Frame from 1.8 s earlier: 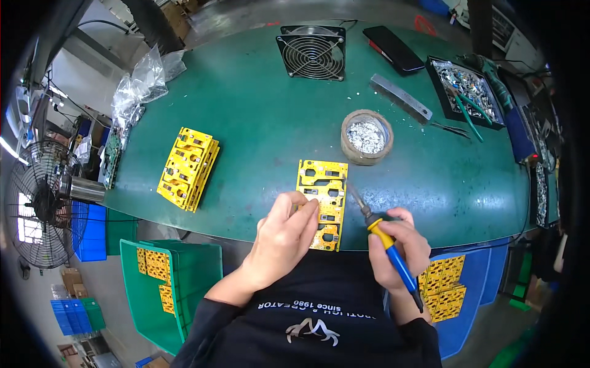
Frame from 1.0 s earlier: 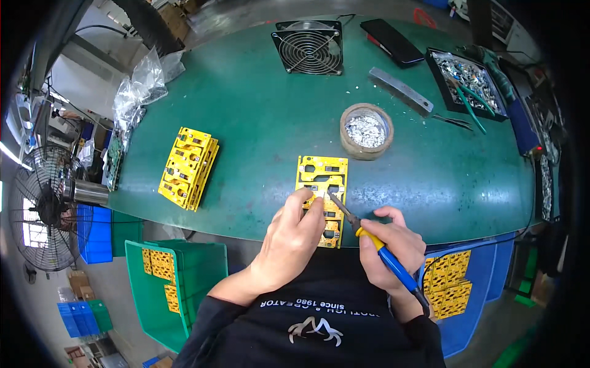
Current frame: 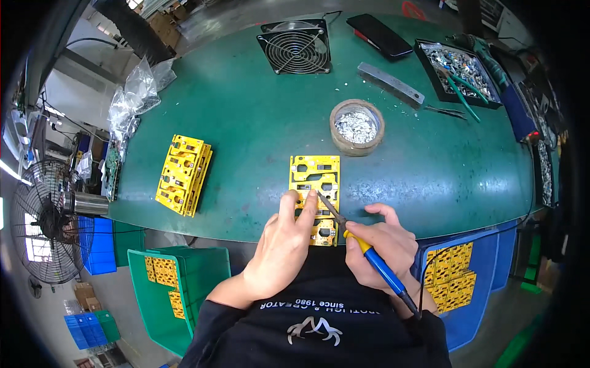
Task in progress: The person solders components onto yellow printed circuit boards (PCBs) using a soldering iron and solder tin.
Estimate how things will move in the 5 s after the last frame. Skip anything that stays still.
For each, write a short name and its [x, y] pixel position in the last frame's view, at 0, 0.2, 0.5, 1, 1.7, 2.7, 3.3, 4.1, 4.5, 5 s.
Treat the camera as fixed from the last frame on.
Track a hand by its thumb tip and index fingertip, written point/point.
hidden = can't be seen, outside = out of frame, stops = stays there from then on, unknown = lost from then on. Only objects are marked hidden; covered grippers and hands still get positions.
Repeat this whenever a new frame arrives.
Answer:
blue and yellow soldering iron: [367, 249] [384, 243] [393, 201] [379, 248] [377, 262] [373, 254] [370, 260] [401, 217] [389, 223] [394, 199]
yellow circuit board: [314, 199] [314, 199] [312, 186] [312, 180] [304, 176] [304, 176] [303, 174] [305, 197] [296, 199] [303, 198]
left hand: [301, 230]/[311, 193] [300, 230]/[311, 194] [301, 213]/[309, 179] [299, 228]/[287, 205] [302, 229]/[300, 220] [309, 231]/[310, 220] [292, 237]/[305, 209] [314, 220]/[321, 207] [283, 184]/[283, 172] [287, 217]/[279, 211]
right hand: [351, 239]/[351, 226] [367, 232]/[364, 217] [380, 195]/[386, 177] [360, 239]/[362, 225] [361, 252]/[359, 243] [354, 246]/[353, 236] [353, 252]/[350, 244] [381, 211]/[390, 188] [370, 218]/[376, 195] [383, 193]/[390, 170]

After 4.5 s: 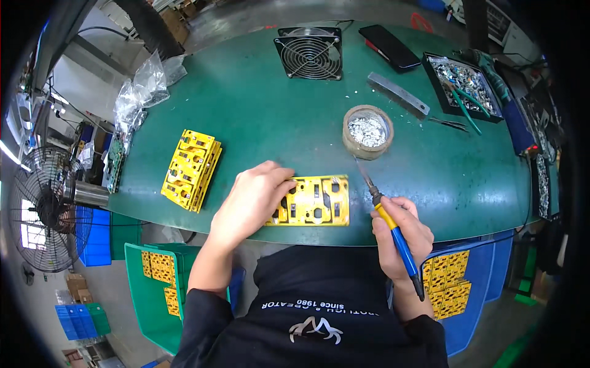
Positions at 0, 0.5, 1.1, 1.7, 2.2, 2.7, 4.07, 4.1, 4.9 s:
blue and yellow soldering iron: [393, 226] [398, 204] [384, 231] [379, 236] [374, 229] [372, 228] [399, 199] [400, 203] [366, 257]
yellow circuit board: [303, 201] [310, 200] [310, 199] [311, 199] [311, 198] [310, 198] [304, 178] stops
left hand: [292, 185]/[292, 173] [293, 217]/[286, 211] [300, 208]/[308, 191] [302, 210]/[302, 202] [309, 210]/[310, 198] [311, 210]/[311, 196] [292, 196]/[287, 176] [289, 198]/[284, 180] [303, 229]/[302, 218]
right hand: [374, 221]/[382, 199] [387, 198]/[396, 176] [364, 222]/[372, 205] [361, 226]/[362, 216] [355, 220]/[357, 212] [350, 220]/[355, 211] [385, 194]/[394, 175] [385, 194]/[394, 174] [349, 248]/[346, 238]

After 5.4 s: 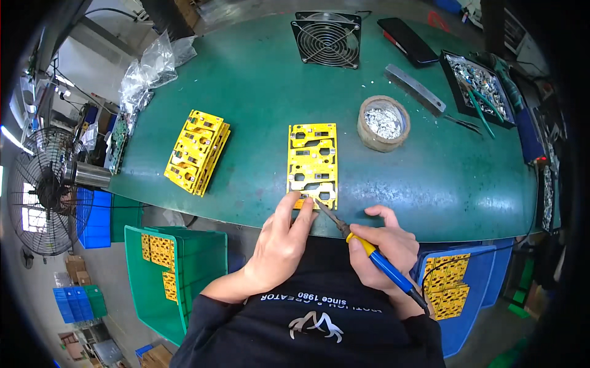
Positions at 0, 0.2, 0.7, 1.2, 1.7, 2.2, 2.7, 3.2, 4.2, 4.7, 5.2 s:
blue and yellow soldering iron: [372, 251] [370, 254] [404, 239] [379, 211] [375, 214] [496, 221] [428, 224] [377, 224] [384, 237] [378, 238] [376, 241]
yellow circuit board: [313, 166] [313, 165] [314, 165] [322, 182] [345, 181] [486, 192] stops
yellow circuit board: [194, 150] [194, 150] [194, 150] [194, 150] [192, 149] [207, 149] [321, 182] [328, 187] stops
left hand: [306, 220]/[308, 200] [294, 226]/[307, 197] [299, 224]/[312, 200] [268, 194]/[268, 182] [192, 173]/[169, 157] [205, 179]/[177, 159] [313, 233]/[296, 196] [307, 225]/[302, 205] [321, 202]/[327, 186] [315, 208]/[324, 180] [308, 214]/[325, 180]
right hand: [351, 239]/[353, 228] [350, 242]/[352, 231] [385, 225]/[390, 209] [349, 219]/[367, 185] [342, 230]/[366, 187] [478, 214]/[507, 200] [398, 224]/[425, 191] [358, 223]/[364, 196] [366, 225]/[371, 212] [361, 227]/[365, 211] [359, 229]/[365, 215]

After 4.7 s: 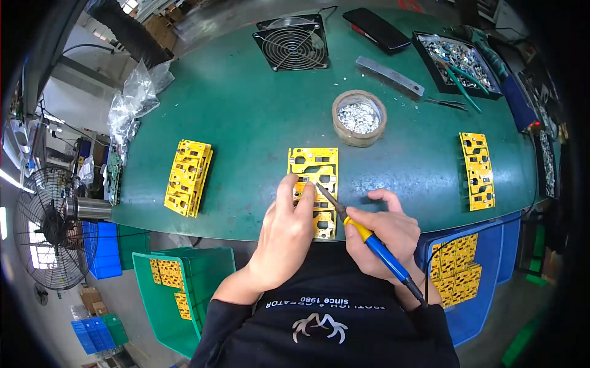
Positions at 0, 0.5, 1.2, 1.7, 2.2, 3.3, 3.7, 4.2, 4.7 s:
blue and yellow soldering iron: [368, 236] [367, 239] [400, 219] [384, 254] [382, 254] [371, 258] [368, 262] [397, 252] [402, 246]
yellow circuit board: [313, 192] [312, 191] [313, 187] [313, 188] [309, 171] [309, 170] [308, 170] [296, 184] [302, 205]
left hand: [305, 213]/[308, 185] [298, 221]/[309, 185] [303, 210]/[302, 194] [309, 235]/[306, 220] [310, 222]/[305, 207] [303, 227]/[306, 206] [288, 233]/[310, 204] [315, 232]/[318, 212] [296, 196]/[297, 180]
right hand: [350, 227]/[350, 212] [349, 230]/[351, 215] [382, 205]/[388, 187] [364, 241]/[363, 230] [363, 243]/[362, 231] [351, 247]/[349, 236] [349, 250]/[348, 238] [381, 241]/[379, 227] [383, 231]/[384, 219]

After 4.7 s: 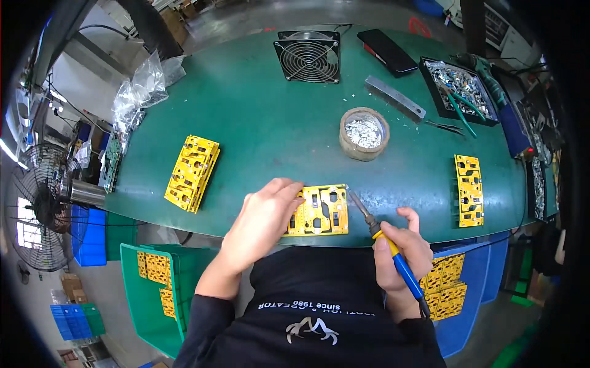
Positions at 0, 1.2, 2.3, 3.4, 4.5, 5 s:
blue and yellow soldering iron: [395, 254] [393, 223] [368, 245] [376, 248] [364, 262] [360, 261]
yellow circuit board: [302, 211] [308, 207] [310, 204] [309, 204] [302, 180] [302, 180]
left hand: [297, 201]/[300, 186] [306, 216]/[310, 199] [305, 219]/[309, 204] [304, 225]/[307, 197] [301, 231]/[303, 221] [300, 231]/[303, 217]
right hand: [378, 240]/[380, 228] [375, 213]/[385, 194] [350, 234]/[353, 224] [361, 234]/[360, 225] [345, 251]/[345, 242] [342, 251]/[342, 241]

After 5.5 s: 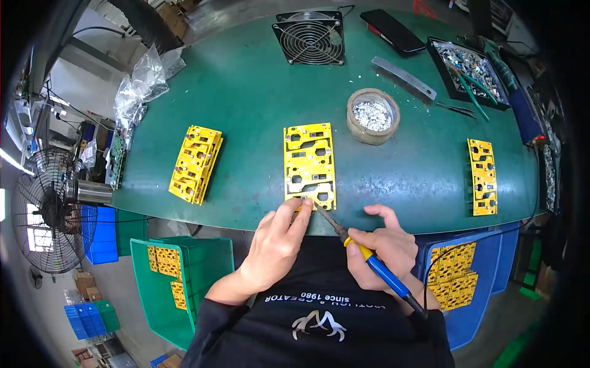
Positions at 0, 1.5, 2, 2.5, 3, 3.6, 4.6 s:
blue and yellow soldering iron: [369, 256] [377, 256] [405, 234] [389, 201] [364, 197] [502, 218] [394, 225]
yellow circuit board: [310, 166] [309, 166] [308, 167] [322, 170] [337, 174] [493, 179] [489, 179]
yellow circuit board: [195, 163] [195, 163] [195, 163] [195, 163] [195, 163] [191, 163] [288, 182]
left hand: [294, 229]/[308, 200] [308, 219]/[308, 208] [300, 210]/[300, 203] [309, 218]/[311, 214] [227, 184]/[227, 184] [190, 184]/[166, 167] [293, 218]/[266, 186]
right hand: [351, 245]/[352, 234] [355, 245]/[354, 234] [386, 218]/[387, 206] [366, 196]/[374, 172] [333, 220]/[357, 168] [476, 212]/[512, 197] [366, 232]/[384, 199]

